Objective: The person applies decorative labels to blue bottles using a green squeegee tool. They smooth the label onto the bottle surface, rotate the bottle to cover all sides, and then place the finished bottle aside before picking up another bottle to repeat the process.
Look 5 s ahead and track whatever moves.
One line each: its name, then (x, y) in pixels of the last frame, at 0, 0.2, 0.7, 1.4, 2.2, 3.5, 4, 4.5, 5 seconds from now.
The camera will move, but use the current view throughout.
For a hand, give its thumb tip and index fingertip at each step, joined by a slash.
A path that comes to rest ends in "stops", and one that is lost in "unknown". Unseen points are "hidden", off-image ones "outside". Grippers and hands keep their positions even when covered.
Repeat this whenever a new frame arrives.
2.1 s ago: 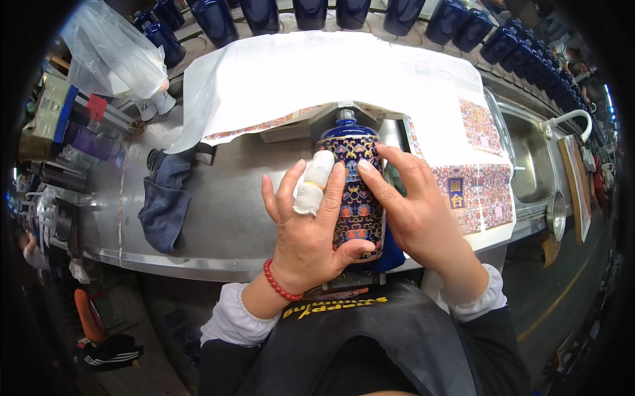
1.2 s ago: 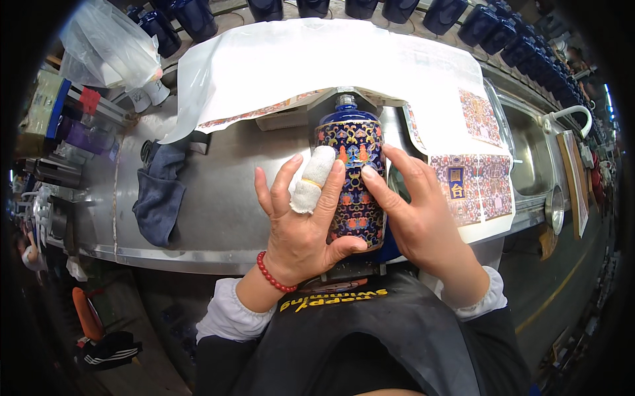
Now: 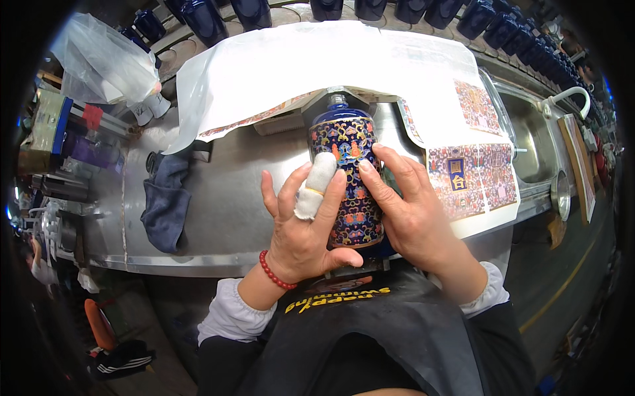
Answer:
green squeegee: (389, 176) (389, 176) (408, 164) (391, 152) (391, 180) (382, 132) (393, 136) (376, 136) (384, 132)
left hand: (367, 264)/(340, 177) (369, 272)/(358, 189) (347, 220)/(332, 188) (340, 195)/(330, 176) (340, 196)/(331, 177) (333, 192)/(342, 164) (338, 188)/(347, 165) (334, 188)/(334, 168) (338, 181)/(339, 167)
right hand: (384, 206)/(364, 165) (386, 204)/(368, 161) (404, 169)/(407, 142) (393, 158)/(378, 136) (405, 209)/(393, 193) (381, 137)/(359, 116) (391, 142)/(372, 119) (373, 142)/(354, 119) (380, 141)/(359, 120)

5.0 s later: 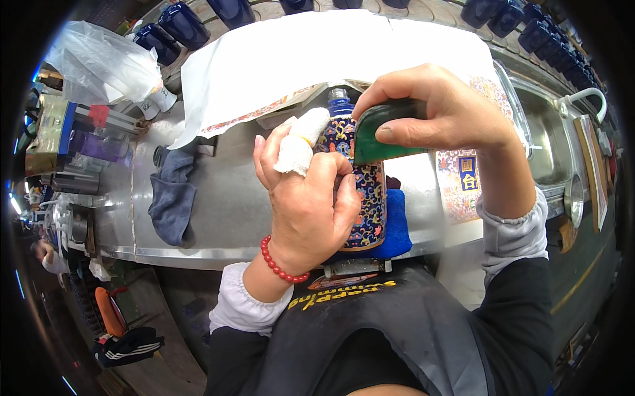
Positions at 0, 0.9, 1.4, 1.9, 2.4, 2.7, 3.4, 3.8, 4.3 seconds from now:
green squeegee: (385, 131) (388, 142) (388, 142) (391, 145) (379, 182) (380, 184) (380, 186) (384, 188) (409, 162)
left hand: (338, 180)/(339, 166) (345, 201)/(352, 180) (348, 209)/(355, 183) (329, 195)/(338, 176) (327, 184)/(343, 176) (323, 182)/(341, 180) (324, 181)/(339, 181) (320, 181)/(338, 181) (338, 190)/(336, 172)
right hand: (381, 140)/(360, 117) (386, 151)/(368, 125) (385, 149)/(365, 124) (391, 155)/(369, 130) (401, 191)/(385, 174) (401, 197)/(390, 183) (398, 199)/(391, 182) (401, 194)/(393, 177) (410, 162)/(399, 139)

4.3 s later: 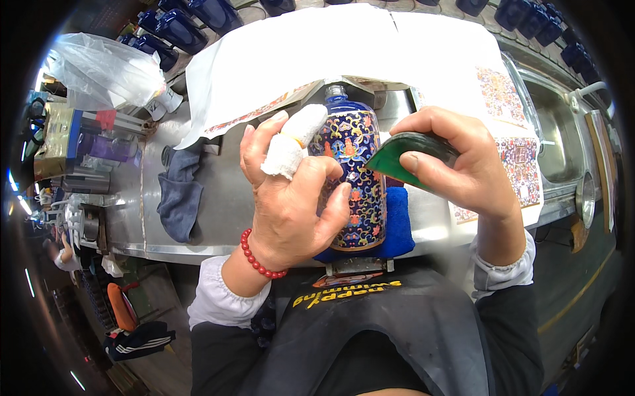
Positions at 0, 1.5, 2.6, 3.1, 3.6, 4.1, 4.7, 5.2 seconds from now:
green squeegee: (407, 159) (401, 168) (408, 172) (410, 171) (412, 169) (417, 169) (419, 176) (431, 206)
left hand: (336, 188)/(333, 171) (345, 207)/(352, 176) (323, 190)/(343, 177) (326, 182)/(328, 172) (337, 176)/(335, 165) (322, 175)/(324, 167) (300, 188)/(312, 185) (303, 242)/(309, 216)

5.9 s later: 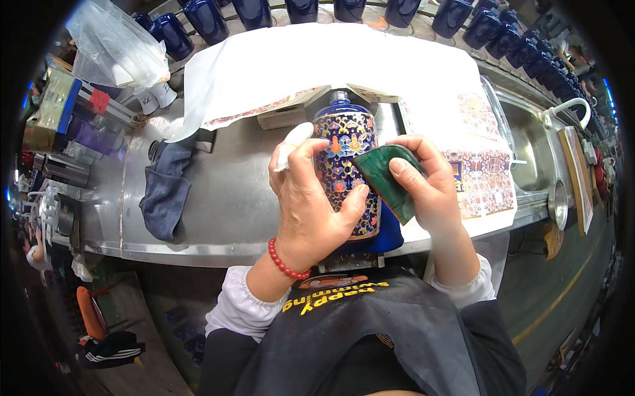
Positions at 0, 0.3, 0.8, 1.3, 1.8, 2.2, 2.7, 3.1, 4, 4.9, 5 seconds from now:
green squeegee: (389, 177) (401, 171) (388, 161) (388, 161) (388, 161) (388, 161) (388, 161) (388, 161) (380, 154) (385, 149) (381, 162)
left hand: (356, 188)/(321, 143) (353, 174)/(318, 134) (344, 164)/(312, 128) (328, 151)/(312, 125) (330, 144)/(318, 120) (333, 143)/(317, 115) (345, 165)/(314, 126) (363, 233)/(334, 168) (373, 236)/(349, 171) (372, 255)/(362, 201) (372, 256)/(362, 200)
right hand: (392, 165)/(387, 147) (408, 156)/(402, 140) (388, 184)/(362, 156) (384, 181)/(353, 151) (381, 175)/(356, 142) (385, 175)/(355, 143) (387, 176)/(362, 144) (386, 195)/(362, 169) (381, 158)/(373, 130) (389, 162)/(374, 140) (387, 156)/(371, 134)

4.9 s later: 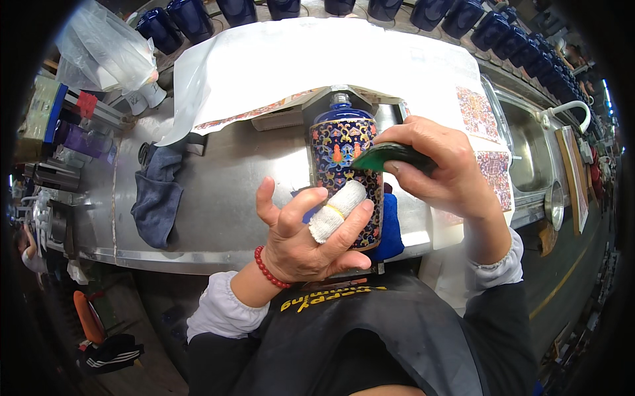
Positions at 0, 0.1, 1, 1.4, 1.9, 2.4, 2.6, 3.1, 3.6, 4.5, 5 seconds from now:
green squeegee: (389, 157) (384, 171) (374, 120) (354, 164) (402, 136) (396, 137) (397, 138) (399, 138) (395, 139) (388, 141) (388, 141)
left hand: (374, 268)/(364, 211) (374, 268)/(364, 210) (361, 257)/(308, 184) (359, 249)/(312, 184) (363, 231)/(354, 151) (359, 188)/(334, 131) (361, 194)/(330, 128) (382, 217)/(333, 122) (365, 222)/(331, 149) (359, 207)/(333, 139) (356, 206)/(332, 138)
right hand: (393, 171)/(379, 149) (391, 165)/(375, 143) (375, 149)/(365, 131) (360, 163)/(354, 147) (403, 139)/(402, 123) (397, 137)/(394, 121) (397, 136)/(395, 120) (395, 137)/(394, 116) (383, 170)/(359, 137) (378, 167)/(357, 129) (374, 166)/(355, 129)

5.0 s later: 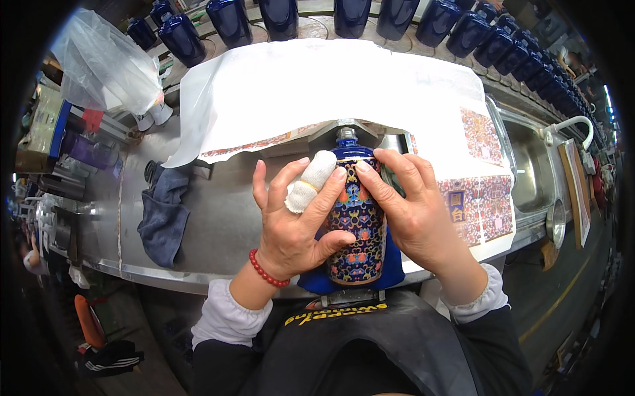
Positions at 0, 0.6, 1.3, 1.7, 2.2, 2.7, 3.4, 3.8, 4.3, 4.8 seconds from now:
green squeegee: (391, 178) hidden hidden hidden hidden (365, 258) (404, 208) (371, 242) (374, 210) (392, 267)
left hand: (360, 242)/(338, 173) (383, 266)/(355, 173) (389, 273)/(355, 186) (378, 272)/(341, 186) (378, 275)/(361, 201) (356, 275)/(309, 186) (379, 286)/(343, 202) (373, 292)/(330, 205) (362, 274)/(318, 212) (362, 276)/(314, 207)
right hand: (378, 200)/(361, 167) (389, 198)/(372, 156) (387, 201)/(369, 164) (390, 201)/(371, 162) (401, 193)/(379, 159) (378, 246)/(364, 230) (407, 215)/(407, 199) (392, 241)/(381, 231) (383, 229)/(373, 214) (394, 286)/(385, 280)

